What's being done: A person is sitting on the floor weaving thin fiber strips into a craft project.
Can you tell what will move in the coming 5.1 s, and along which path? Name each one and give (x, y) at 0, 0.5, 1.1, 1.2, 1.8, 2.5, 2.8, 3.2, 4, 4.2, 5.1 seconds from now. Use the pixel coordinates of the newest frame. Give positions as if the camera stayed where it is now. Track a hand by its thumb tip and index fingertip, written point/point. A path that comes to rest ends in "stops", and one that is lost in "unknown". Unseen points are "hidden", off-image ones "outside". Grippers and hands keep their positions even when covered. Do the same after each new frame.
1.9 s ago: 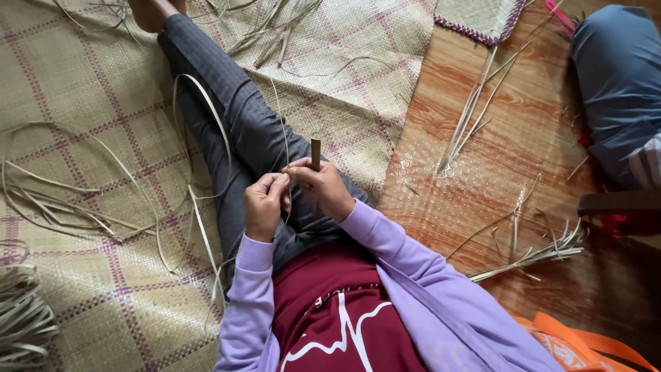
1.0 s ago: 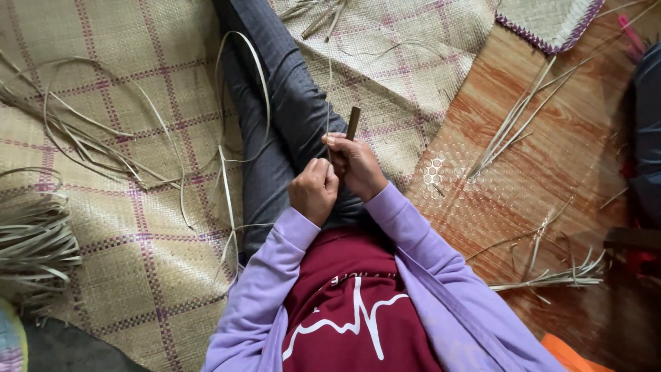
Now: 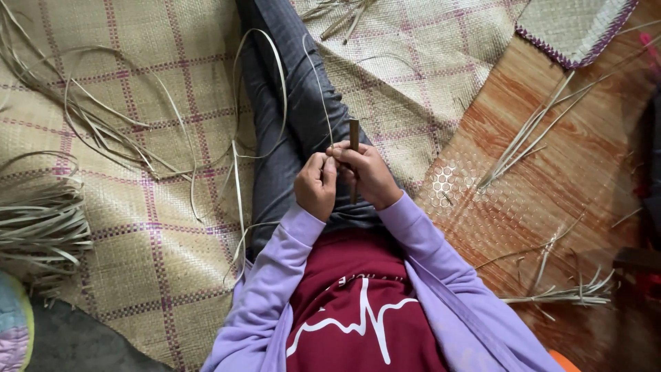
flat brown bamboo stick tool: (354, 159) (359, 141) (359, 139) (362, 139) (350, 156) (343, 154) (341, 151) (338, 150) (338, 144) (355, 149) (359, 161)
long thin pale fiber strip: (332, 151) (344, 161) (347, 160) (342, 153) (293, 137) (327, 153) (328, 153) (326, 151) (326, 140) (332, 146) (343, 154)
left hand: (331, 158)/(333, 170) (346, 179)/(343, 186) (349, 189)/(350, 191) (334, 174)/(342, 172) (231, 88)/(237, 88) (322, 150)/(323, 153) (325, 151)/(325, 151) (325, 152)/(324, 149) (320, 143)/(323, 139) (335, 151)/(331, 145) (342, 155)/(341, 162)
right hand: (337, 151)/(333, 149) (340, 142)/(336, 138) (340, 138)/(338, 137) (340, 143)/(339, 142) (331, 168)/(333, 168) (325, 161)/(323, 163) (329, 161)/(324, 162) (331, 159)/(329, 161) (330, 154)/(327, 154) (333, 145)/(333, 144) (347, 144)/(343, 138)

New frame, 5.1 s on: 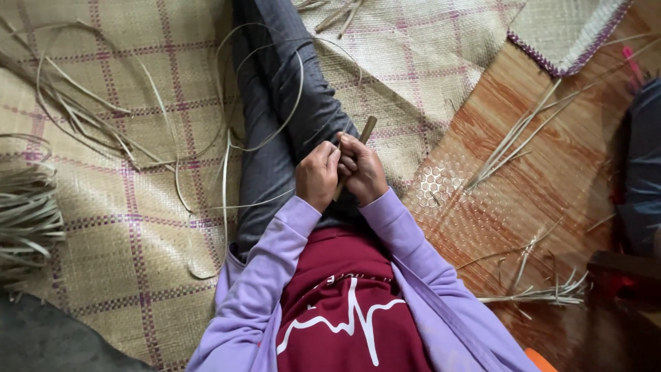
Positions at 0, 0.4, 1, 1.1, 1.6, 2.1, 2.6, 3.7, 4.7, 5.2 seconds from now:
flat brown bamboo stick tool: (354, 157) (361, 153) (439, 135) (452, 132) (352, 155) (351, 154) (366, 149) (354, 153) (351, 158) (359, 151)
long thin pale fiber strip: (339, 149) (346, 150) (363, 156) (342, 159) (336, 141) (335, 140) (348, 149) (332, 140) (332, 148) (337, 162)
left hand: (338, 150)/(336, 157) (344, 159)/(342, 166) (340, 170)/(339, 178) (342, 163)/(343, 170) (333, 142)/(335, 151) (335, 138)/(335, 149) (345, 159)/(340, 166) (329, 144)/(330, 145) (330, 153)/(330, 157) (326, 182)/(327, 183)
right hand: (342, 139)/(338, 133) (353, 134)/(351, 127) (429, 112)/(439, 111) (445, 107)/(441, 97) (339, 137)/(335, 133) (340, 137)/(336, 133) (359, 130)/(353, 123) (337, 137)/(334, 135) (339, 142)/(334, 136) (349, 133)/(344, 127)

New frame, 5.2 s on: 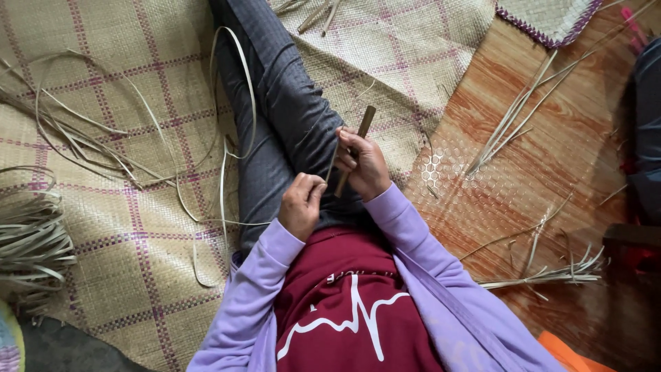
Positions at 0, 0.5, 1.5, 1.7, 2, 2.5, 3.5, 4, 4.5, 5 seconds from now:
flat brown bamboo stick tool: (354, 151) (341, 161) (368, 126) (337, 154) (338, 157) (336, 157) (334, 157) (331, 157) (329, 154) (326, 153)
long thin pale fiber strip: (333, 163) (318, 146) (335, 165) (310, 156) (313, 151) (312, 149) (313, 149) (313, 150) (312, 144) (306, 137)
left hand: (324, 185)/(325, 186) (317, 150)/(317, 152) (327, 180)/(328, 183) (311, 161)/(315, 164) (314, 154)/(318, 158) (304, 130)/(306, 130) (312, 150)/(308, 148) (311, 152)/(311, 146) (308, 145)/(310, 141) (305, 134)/(307, 130)
right hand: (342, 134)/(337, 128) (326, 145)/(321, 140) (349, 108)/(345, 107) (316, 147)/(315, 146) (318, 149)/(314, 145) (316, 153)/(314, 152) (314, 152)/(313, 155) (314, 156)/(313, 157) stops

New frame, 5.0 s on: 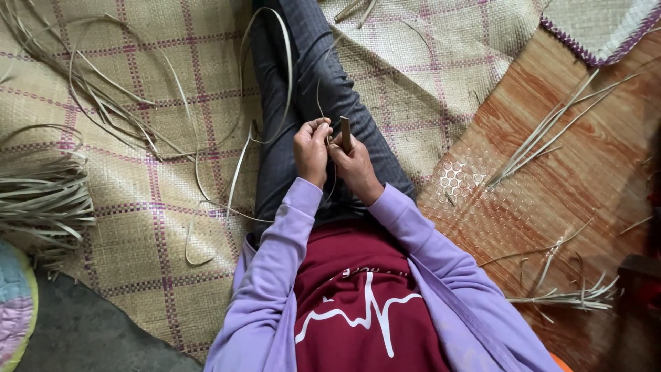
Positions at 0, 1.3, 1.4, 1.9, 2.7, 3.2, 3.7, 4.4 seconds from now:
flat brown bamboo stick tool: (346, 146) (352, 147) (349, 146) (363, 151) (364, 154) (364, 152) (362, 149) (360, 147)
long thin pale fiber strip: (327, 127) (337, 129) (334, 127) (339, 136) (349, 145) (350, 145) (344, 132) (345, 139)
left hand: (326, 124)/(329, 121) (335, 130)/(335, 127) (332, 128)/(333, 125) (339, 138)/(340, 144) (349, 150)/(344, 158) (345, 155)/(340, 162) (342, 138)/(341, 140) (344, 143)/(344, 146)
right hand: (330, 149)/(329, 151) (335, 146)/(333, 148) (332, 147)/(331, 149) (348, 137)/(341, 131) (355, 132)/(350, 126) (358, 129)/(354, 127) (347, 128)/(343, 127) (348, 131)/(343, 126)

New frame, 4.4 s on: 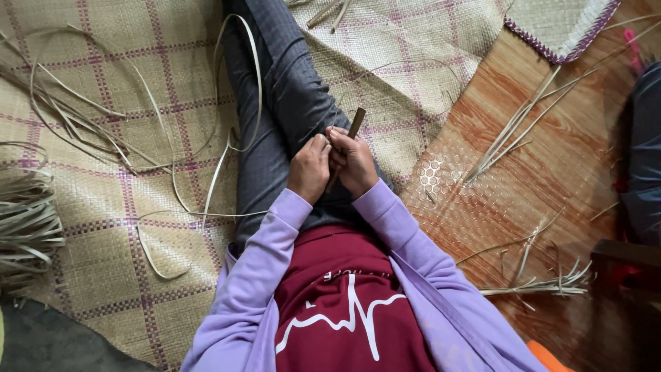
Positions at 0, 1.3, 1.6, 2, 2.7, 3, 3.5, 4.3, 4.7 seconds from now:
flat brown bamboo stick tool: (345, 150) (352, 142) (338, 156) (347, 147) (341, 152) (346, 150) (364, 140) (345, 155) (345, 154)
long thin pale fiber strip: (329, 143) (332, 157) (315, 141) (327, 144) (321, 140) (327, 150) (329, 151) (324, 138) (322, 142)
left hand: (329, 146)/(329, 149) (323, 181)/(322, 186) (315, 145)/(315, 152) (323, 151)/(319, 160) (321, 142)/(316, 155) (323, 160)/(318, 171) (312, 172)/(313, 169) (319, 140)/(321, 144) (317, 143)/(323, 147)
right hand: (332, 134)/(327, 129) (345, 117)/(338, 111) (321, 139)/(313, 134) (336, 128)/(329, 123) (325, 140)/(321, 134) (333, 131)/(328, 125) (353, 117)/(349, 112) (328, 136)/(322, 129) (328, 138)/(322, 131)

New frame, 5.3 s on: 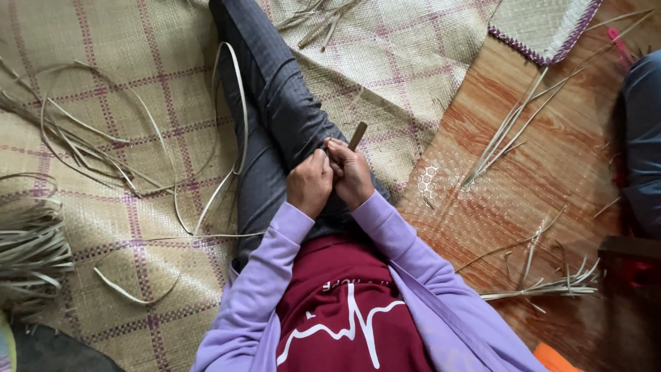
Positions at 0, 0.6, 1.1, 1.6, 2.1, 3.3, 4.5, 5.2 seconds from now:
flat brown bamboo stick tool: (346, 155) (351, 150) (359, 149) (341, 166) (403, 131) (332, 144) (313, 174) (374, 134)
long thin pale fiber strip: (324, 149) (333, 164) (321, 183) (317, 159) (306, 149) (307, 166) (300, 173) (324, 175)
left hand: (327, 162)/(322, 168) (322, 200)/(321, 206) (308, 205)/(310, 207) (310, 164)/(314, 164) (278, 163)/(276, 168) (303, 171)/(303, 179) (308, 186)/(307, 184) (280, 210)/(279, 215)
right hand: (330, 145)/(326, 138) (341, 130)/(337, 124) (343, 133)/(338, 143) (319, 151)/(317, 155) (387, 111)/(376, 116) (320, 152)/(326, 149) (296, 161)/(309, 174) (361, 111)/(376, 131)

